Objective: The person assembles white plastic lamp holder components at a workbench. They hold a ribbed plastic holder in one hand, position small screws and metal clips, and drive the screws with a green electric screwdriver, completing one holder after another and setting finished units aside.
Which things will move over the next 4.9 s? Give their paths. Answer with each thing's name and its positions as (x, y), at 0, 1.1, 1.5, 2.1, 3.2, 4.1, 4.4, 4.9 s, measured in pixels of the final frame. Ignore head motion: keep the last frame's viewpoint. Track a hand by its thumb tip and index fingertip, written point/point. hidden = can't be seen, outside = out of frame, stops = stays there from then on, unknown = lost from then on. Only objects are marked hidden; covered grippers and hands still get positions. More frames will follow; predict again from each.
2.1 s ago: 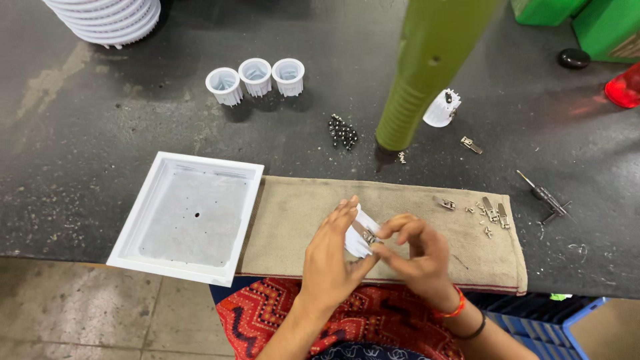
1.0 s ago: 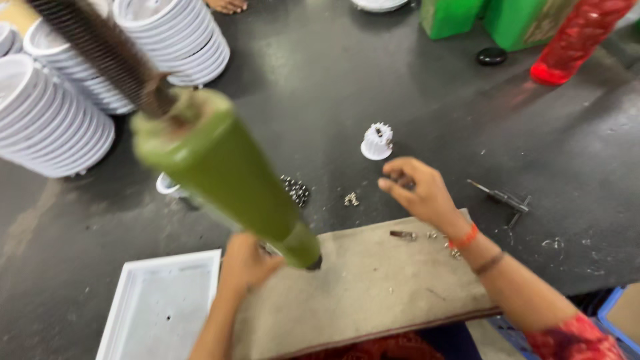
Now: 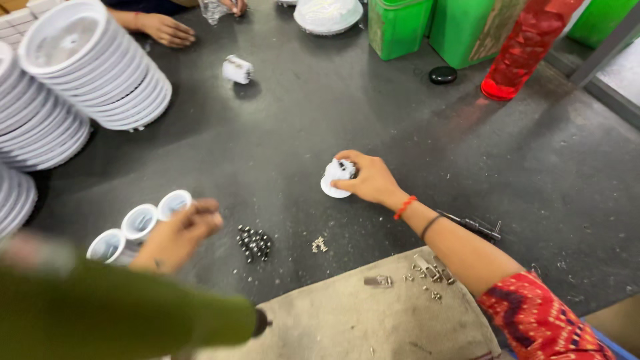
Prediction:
green electric screwdriver: (120, 315) (120, 315) (229, 246) (354, 181) (404, 272) (391, 233) (383, 198) (375, 90)
white ribbed lamp holder: (338, 178) outside (291, 336) (297, 329) (286, 351) (290, 341) (292, 339) (287, 329)
small metal spring clip: hidden outside (292, 333) (295, 326) (283, 359) (291, 352) (290, 343) hidden
left hand: (224, 215)/(221, 202) outside/(269, 331) (310, 348)/(284, 296) (324, 331)/(281, 299) (318, 340)/(280, 324) (323, 332)/(287, 316) (324, 333)/(282, 304) (312, 326)/(279, 294)
right hand: (324, 181)/(330, 153) outside (237, 283)/(293, 181) (360, 256)/(336, 167) (502, 322)/(376, 271) (435, 259)/(317, 263) (356, 306)/(309, 241) (367, 260)/(364, 241)

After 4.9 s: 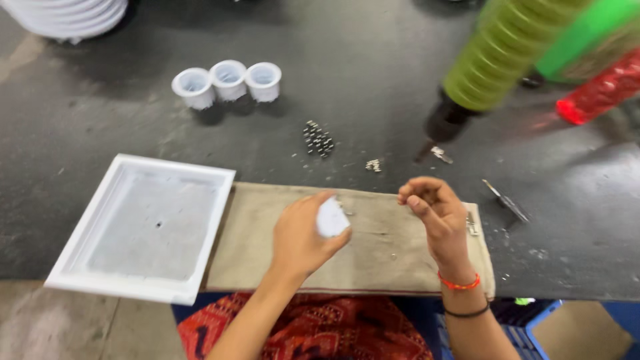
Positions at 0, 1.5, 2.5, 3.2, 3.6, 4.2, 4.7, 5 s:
white ribbed lamp holder: (331, 218) (346, 269) (350, 263) (363, 320) (354, 333) (354, 327) (342, 316) (353, 345)
metal T-handle tap wrench: (509, 204) (390, 279) (389, 288) (390, 320) (381, 333) (379, 327) (378, 323) (383, 338)
left hand: (345, 229)/(328, 192) (349, 290)/(353, 246) (355, 284)/(369, 257) (367, 325)/(366, 300) (358, 301)/(366, 307) (355, 295)/(353, 315) (331, 287)/(345, 295) (354, 356)/(356, 324)
right hand: (414, 195)/(415, 181) (396, 297)/(378, 275) (385, 292)/(375, 278) (388, 322)/(372, 325) (390, 344)/(377, 331) (387, 348)/(378, 336) (386, 341)/(376, 318) (381, 342)/(367, 353)

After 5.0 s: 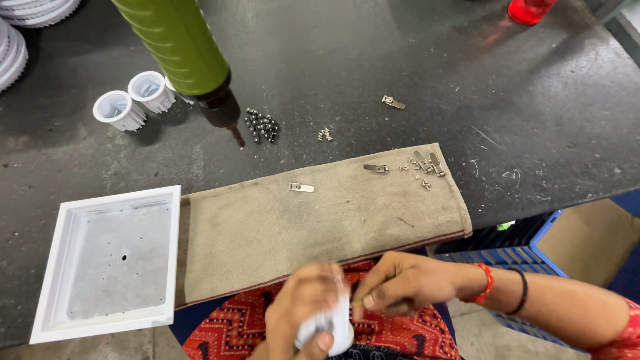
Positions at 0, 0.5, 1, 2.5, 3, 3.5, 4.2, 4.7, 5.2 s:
white ribbed lamp holder: (328, 320) (335, 333) (312, 315) (285, 254) (293, 216) stops
metal T-handle tap wrench: (360, 304) (358, 325) hidden (470, 108) stops
small metal spring clip: (301, 187) (301, 187) (301, 187) (301, 187) (301, 189) (299, 196) (297, 206) (285, 209) (286, 208)
left hand: (326, 332)/(332, 298) (327, 329)/(338, 323) (296, 303)/(324, 282) (293, 258)/(261, 233) (304, 230)/(274, 194) (308, 224)/(278, 192) (311, 225)/(280, 191) (309, 228)/(280, 190) (305, 224)/(281, 186)
right hand: (369, 306)/(359, 320) (368, 327)/(358, 329) (368, 315)/(352, 300) (390, 191)/(371, 173) (298, 194)/(289, 188) (323, 183)/(318, 170) (315, 219)/(314, 202) (301, 222)/(302, 206) (301, 219)/(299, 207)

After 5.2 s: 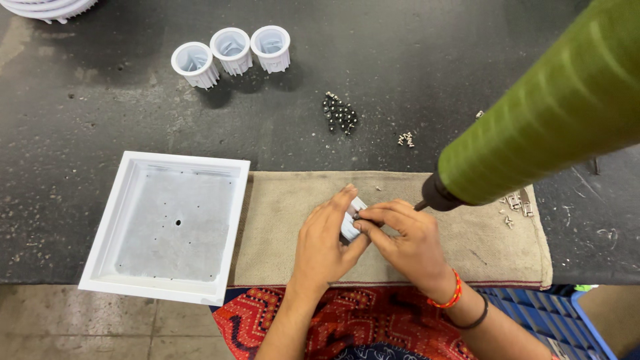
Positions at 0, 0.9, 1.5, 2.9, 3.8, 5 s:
green electric screwdriver: (545, 110) (545, 110) (545, 110) (545, 110) (614, 59) (538, 190)
white ribbed lamp holder: (353, 219) (353, 223) (353, 221) (363, 210) (364, 211) (370, 211)
left hand: (363, 231)/(351, 187) (363, 234)/(352, 192) (364, 234)/(350, 192) (375, 225)/(356, 185) (374, 221)/(354, 186) (381, 222)/(358, 185)
right hand: (362, 226)/(364, 213) (415, 145)/(420, 141) (418, 149)/(423, 138) (419, 155)/(412, 151) (584, 70)/outside (491, 195)/(531, 153)

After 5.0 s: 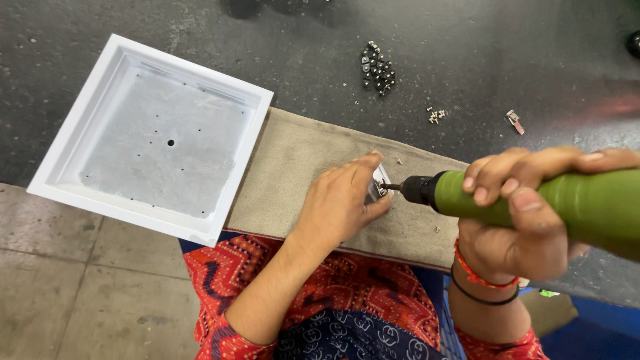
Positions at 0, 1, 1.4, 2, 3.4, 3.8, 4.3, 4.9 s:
green electric screwdriver: (550, 200) (572, 156) outside outside outside outside (633, 1) (605, 149)
white ribbed lamp holder: (377, 183) (373, 188) (371, 179) (371, 179) outside outside hidden hidden
white ribbed lamp holder: outside outside outside outside outside (388, 126) (378, 185) (392, 182)
left hand: (387, 197)/(375, 154) (380, 207)/(375, 156) (381, 202)/(364, 156) (381, 200)/(373, 153) (325, 97)/(322, 76) (373, 157)/(398, 95) (376, 205)/(372, 155) (375, 182)/(379, 143)
right hand: (531, 195)/(586, 163) (528, 158)/(566, 123) (424, 181)/(442, 161) (383, 196)/(401, 182) outside (394, 98)/(383, 116) outside (498, 146)/(526, 128)

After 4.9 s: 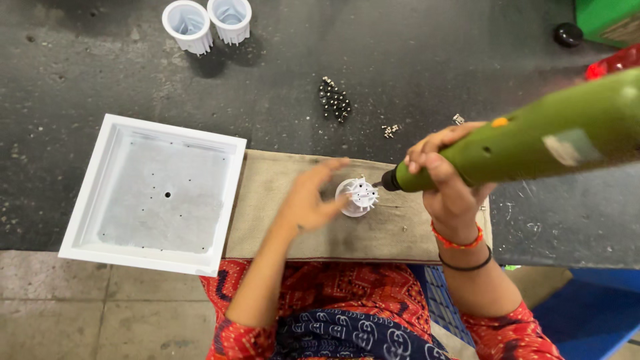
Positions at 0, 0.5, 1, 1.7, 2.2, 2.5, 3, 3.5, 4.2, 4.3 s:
green electric screwdriver: (520, 145) (510, 164) (512, 162) (499, 152) (509, 145) (504, 156) (501, 165) stops
small black component with screw: hidden hidden hidden (322, 132) (367, 187) stops
left hand: (348, 193)/(346, 159) (306, 100)/(309, 90) (331, 108)/(326, 105) (323, 134)/(321, 126) (362, 194)/(361, 183) (362, 198)/(360, 189) (361, 203)/(363, 192) (361, 202)/(361, 193) (364, 198)/(358, 194) (363, 197)/(359, 193)
right hand: (431, 158)/(449, 141) (432, 170)/(451, 156) (423, 167)/(442, 155) (411, 165)/(428, 153) (452, 152)/(470, 139) (450, 160)/(468, 147) (444, 166)/(462, 151) stops

